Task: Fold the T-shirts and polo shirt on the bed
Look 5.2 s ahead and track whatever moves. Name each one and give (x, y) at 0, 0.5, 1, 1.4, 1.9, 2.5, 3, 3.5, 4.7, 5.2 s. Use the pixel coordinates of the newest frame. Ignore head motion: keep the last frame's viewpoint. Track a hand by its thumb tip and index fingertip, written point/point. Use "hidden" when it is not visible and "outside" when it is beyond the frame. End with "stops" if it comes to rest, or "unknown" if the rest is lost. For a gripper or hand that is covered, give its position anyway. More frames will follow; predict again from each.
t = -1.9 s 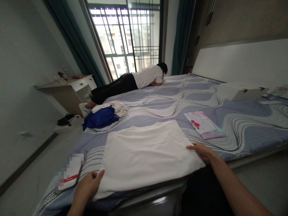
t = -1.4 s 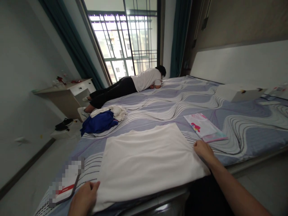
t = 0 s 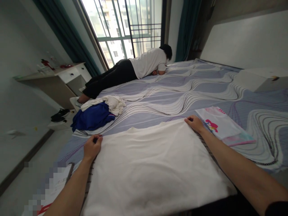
plain white T-shirt: (150, 164) (150, 163) (151, 162) (150, 162) (149, 162) (150, 165) (152, 165) (149, 164) (152, 173) (151, 176)
left hand: (102, 137)/(101, 138) (102, 136)/(101, 137) (103, 133)/(102, 134) (104, 136)/(104, 135) outside outside (81, 214)/(83, 213) (89, 203)/(84, 211) outside unknown
right hand: (185, 119)/(187, 121) (187, 119)/(188, 120) (189, 117)/(190, 116) (187, 119)/(188, 116) (219, 175)/(221, 177) (221, 181)/(216, 176) (231, 183)/(218, 170) (218, 180)/(222, 185) (247, 212)/(223, 190) (263, 199)/(248, 192)

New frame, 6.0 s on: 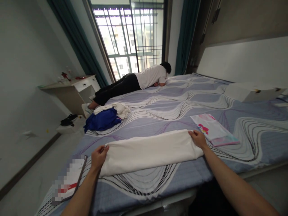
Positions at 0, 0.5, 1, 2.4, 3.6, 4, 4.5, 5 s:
left hand: (110, 147)/(108, 147) (109, 143)/(109, 143) (135, 144)/(136, 136) (107, 151)/(109, 155) (132, 142)/(129, 136) (125, 140)/(122, 135) (104, 156)/(105, 149) (107, 159)/(106, 163)
right hand: (188, 132)/(192, 137) (186, 129)/(189, 134) (161, 139)/(163, 130) (180, 134)/(181, 128) (153, 142)/(156, 133) (184, 133)/(187, 127) (185, 132)/(187, 128) (123, 177)/(125, 159)

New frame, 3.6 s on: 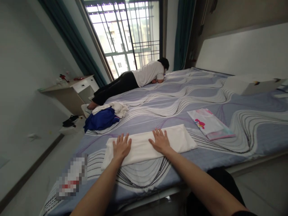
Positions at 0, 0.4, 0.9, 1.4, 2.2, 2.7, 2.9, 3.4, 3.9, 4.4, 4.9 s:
plain white T-shirt: (144, 146) (144, 146) (144, 146) (144, 146) (156, 140) (169, 138) (169, 140) (170, 139) (143, 148) (141, 148) (141, 150)
left hand: (130, 139)/(128, 134) (123, 138)/(120, 134) (104, 153)/(104, 147) (106, 156)/(106, 160) (104, 153)/(105, 155) (111, 150)/(111, 151) (146, 157)/(140, 145) (154, 154)/(156, 144) (122, 167)/(125, 156) (120, 169)/(120, 156) (117, 170)/(118, 156)
right hand: (150, 139)/(154, 130) (181, 128)/(184, 123) (182, 128)/(184, 123) (122, 173)/(123, 156) (132, 129)/(130, 134) (193, 138)/(189, 136) (191, 137)/(187, 135) (192, 138)/(187, 135) (157, 147)/(154, 144) (152, 143)/(153, 140) (155, 144)/(157, 145)

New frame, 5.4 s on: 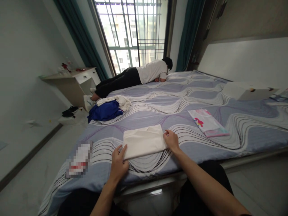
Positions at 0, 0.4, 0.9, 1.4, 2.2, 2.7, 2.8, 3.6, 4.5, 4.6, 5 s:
plain white T-shirt: (144, 142) (141, 141) (141, 141) (141, 141) (141, 141) (142, 142) (145, 142) (223, 133) (208, 126) (208, 125) (209, 123)
left hand: (124, 158)/(127, 144) (141, 140)/(140, 132) (134, 137)/(130, 131) (130, 138)/(127, 132) (125, 149)/(120, 147) (128, 149)/(127, 151) (131, 150)/(128, 149) (213, 142)/(214, 141) (207, 128)/(209, 132) stops
right hand: (163, 134)/(163, 130) (142, 139)/(144, 130) (145, 133)/(148, 125) (139, 137)/(141, 128) (151, 129)/(151, 125) (129, 149)/(125, 148) (131, 146)/(128, 144) (230, 110)/(227, 114) (195, 109)/(193, 110) (194, 109)/(192, 110) (202, 107)/(205, 108)

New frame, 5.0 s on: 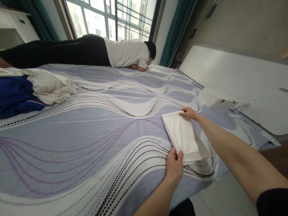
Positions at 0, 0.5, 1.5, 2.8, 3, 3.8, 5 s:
left hand: (184, 150)/(183, 150) (188, 151)/(186, 146) (174, 150)/(172, 141) (181, 159)/(181, 146) (182, 158)/(183, 147) (95, 179)/(102, 160) (42, 111)/(46, 101)
right hand: (179, 114)/(182, 116) (179, 115)/(179, 115) (169, 132)/(169, 123) (170, 124)/(175, 118) (174, 130)/(180, 124) (136, 151)/(144, 138) (61, 168)/(77, 142)

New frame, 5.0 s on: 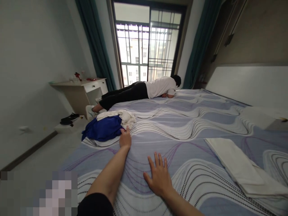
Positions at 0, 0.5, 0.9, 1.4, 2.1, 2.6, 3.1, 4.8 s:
white T-shirt with dark graphic print: (125, 118) (128, 123) (137, 151) (149, 167) (152, 194) outside (152, 213) (155, 185)
left hand: (128, 133)/(128, 127) (135, 140)/(138, 139) (153, 211)/(154, 210) (139, 184)/(143, 178) (139, 196)/(134, 198) outside (131, 177)/(129, 178) (84, 175)/(89, 159)
right hand: (144, 174)/(148, 156) (147, 171)/(150, 156) (153, 170)/(148, 161) (194, 208)/(181, 197) outside outside (207, 193)/(206, 194) (264, 175)/(262, 152)

